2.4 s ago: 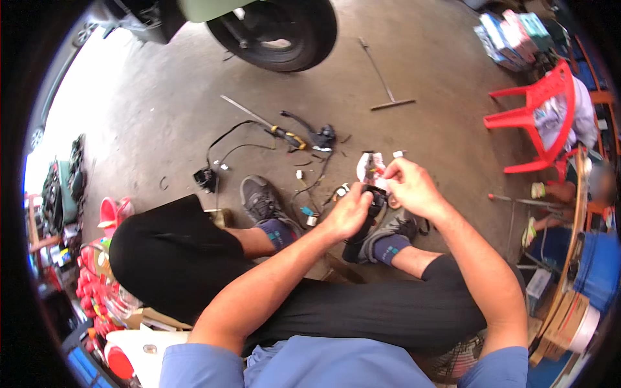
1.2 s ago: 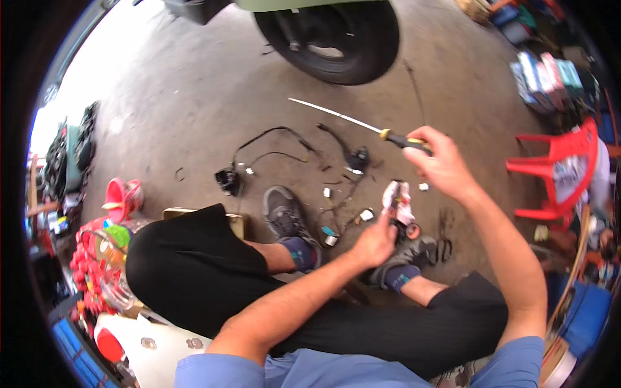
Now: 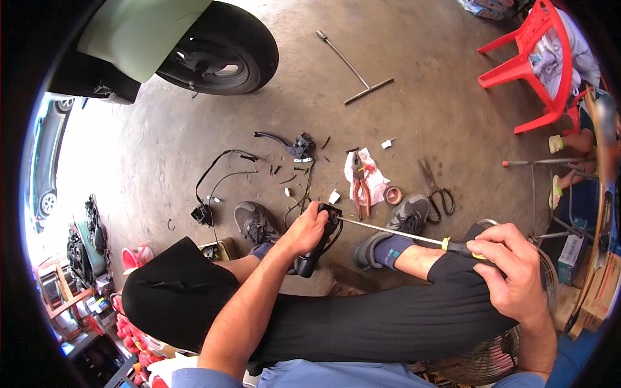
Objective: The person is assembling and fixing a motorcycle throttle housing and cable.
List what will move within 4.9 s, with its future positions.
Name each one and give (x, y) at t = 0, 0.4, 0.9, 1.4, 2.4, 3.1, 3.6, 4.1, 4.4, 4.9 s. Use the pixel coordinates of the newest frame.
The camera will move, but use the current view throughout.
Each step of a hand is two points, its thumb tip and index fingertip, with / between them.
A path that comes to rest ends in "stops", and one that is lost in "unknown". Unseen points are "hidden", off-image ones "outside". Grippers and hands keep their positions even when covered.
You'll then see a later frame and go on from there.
long screwdriver with black and yellow handle: (437, 242) (431, 243) (428, 243) (428, 241) (425, 242) (424, 246) (426, 244) (425, 244) (427, 241) (429, 237)
right hand: (479, 269)/(477, 246) (474, 270)/(472, 248) (470, 271)/(469, 247) (470, 268)/(466, 246) (465, 270)/(466, 242) (463, 281)/(461, 253) (465, 279)/(464, 253) (466, 276)/(463, 251) (471, 270)/(465, 250) (475, 261)/(468, 245)

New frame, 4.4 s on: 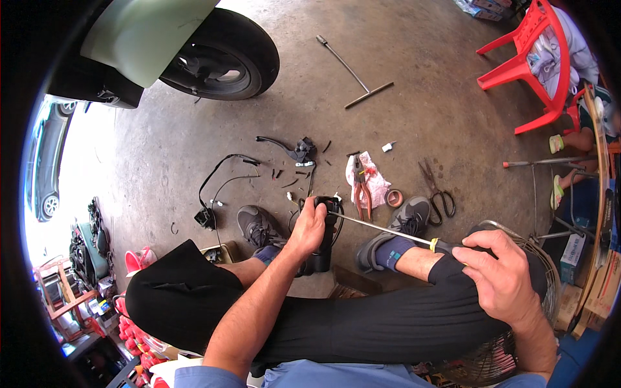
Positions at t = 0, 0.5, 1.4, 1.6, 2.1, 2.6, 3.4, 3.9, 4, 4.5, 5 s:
right hand: (470, 270)/(463, 250) (474, 261)/(466, 245) (471, 274)/(470, 250) (473, 275)/(473, 251) (469, 273)/(468, 250) (471, 264)/(466, 244) (463, 277)/(462, 254) (460, 282)/(460, 257) (459, 282)/(460, 256) (460, 278)/(461, 252) (460, 270)/(459, 246)

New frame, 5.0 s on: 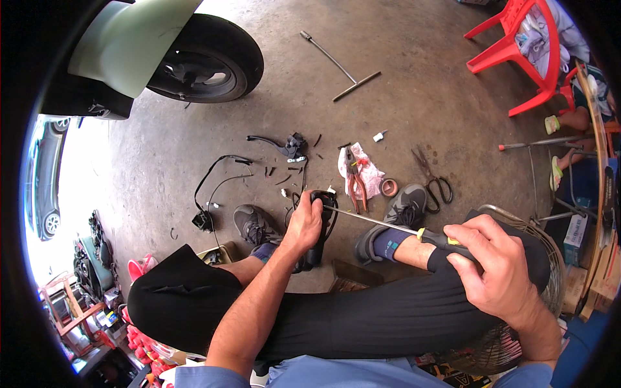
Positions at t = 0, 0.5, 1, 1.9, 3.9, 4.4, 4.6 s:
long screwdriver with black and yellow handle: (412, 232) (413, 232) (414, 231) (413, 227) (396, 215) (399, 212) (407, 207)
black throttle grip with housing and cable: (324, 225) (324, 221) (325, 219) (325, 217) (326, 212) (327, 211) (326, 207)
right hand: (456, 257)/(453, 231) (456, 252)/(457, 231) (462, 251)/(463, 230) (459, 248)/(464, 227) (451, 239)/(459, 208) (459, 238)/(466, 203) (469, 232)/(471, 201)

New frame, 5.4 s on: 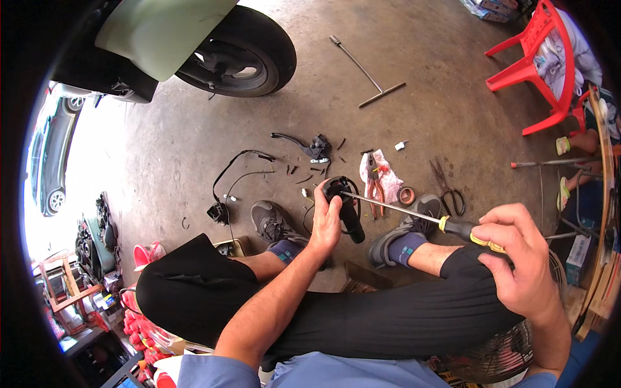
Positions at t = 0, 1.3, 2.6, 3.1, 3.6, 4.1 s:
long screwdriver with black and yellow handle: (435, 220) (431, 211) (417, 229) (422, 248) (437, 252) (437, 243)
black throttle grip with housing and cable: (346, 207) (344, 206) (340, 203) (339, 201) (340, 196) (340, 196)
left hand: (337, 198)/(334, 181) (333, 196)/(331, 181) (322, 188)/(325, 181) (320, 187)/(326, 177) (327, 189)/(330, 171) (332, 183)/(332, 172)
right hand: (482, 254)/(488, 226) (489, 241)/(492, 214) (466, 277)/(468, 253) (472, 297)/(466, 297) (480, 298)/(480, 297) (479, 288)/(483, 280)

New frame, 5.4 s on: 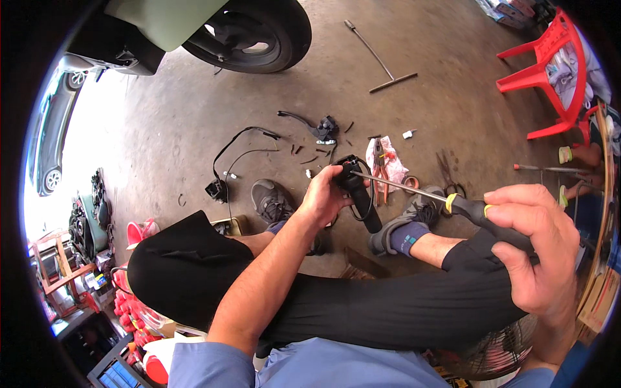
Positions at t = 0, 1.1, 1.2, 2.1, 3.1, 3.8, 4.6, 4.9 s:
long screwdriver with black and yellow handle: (441, 199) (466, 214) (464, 217) (465, 215) (470, 206) (465, 204) stops
left hand: (339, 167)/(355, 168) (357, 183)/(352, 158) (355, 183)/(349, 158) (352, 180)/(343, 152) (351, 177)/(344, 150) stops
right hand: (492, 245)/(501, 212) (520, 248)/(523, 222) (516, 251)/(521, 225) (525, 247)/(522, 226) (523, 235)/(524, 213) (515, 242)/(517, 215) (519, 233)/(513, 216) (515, 239)/(512, 220)

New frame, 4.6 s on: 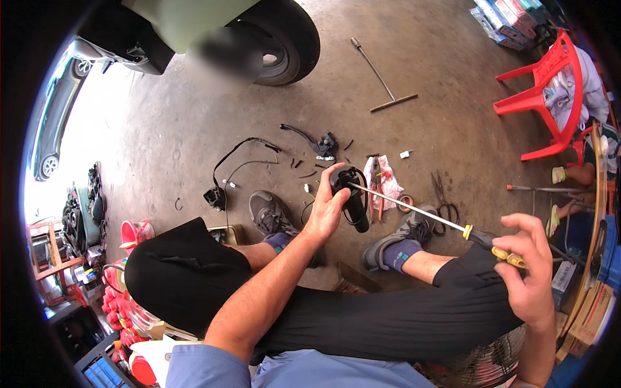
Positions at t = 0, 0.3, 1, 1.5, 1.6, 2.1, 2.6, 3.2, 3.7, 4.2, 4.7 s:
long screwdriver with black and yellow handle: (459, 228) (456, 227) (457, 224) (459, 229) (455, 229) (458, 228) (457, 231) (458, 232) (456, 230) (457, 229) (473, 228)
left hand: (346, 192)/(343, 165) (347, 192)/(343, 166) (348, 192)/(345, 166) (349, 194)/(347, 169) (347, 194)/(346, 168) (347, 192)/(347, 165) (347, 195)/(346, 168) (346, 190)/(344, 161) (346, 188)/(344, 160) (345, 186)/(343, 158) (337, 182)/(338, 156)
right hand: (507, 250)/(502, 235) (503, 256)/(501, 238) (502, 262)/(502, 233) (507, 262)/(506, 238) (500, 267)/(500, 237) (500, 262)/(499, 238) (501, 262)/(497, 238) (497, 267)/(495, 239) (494, 268)/(495, 238) (491, 266)/(496, 235) (519, 241)/(511, 234)

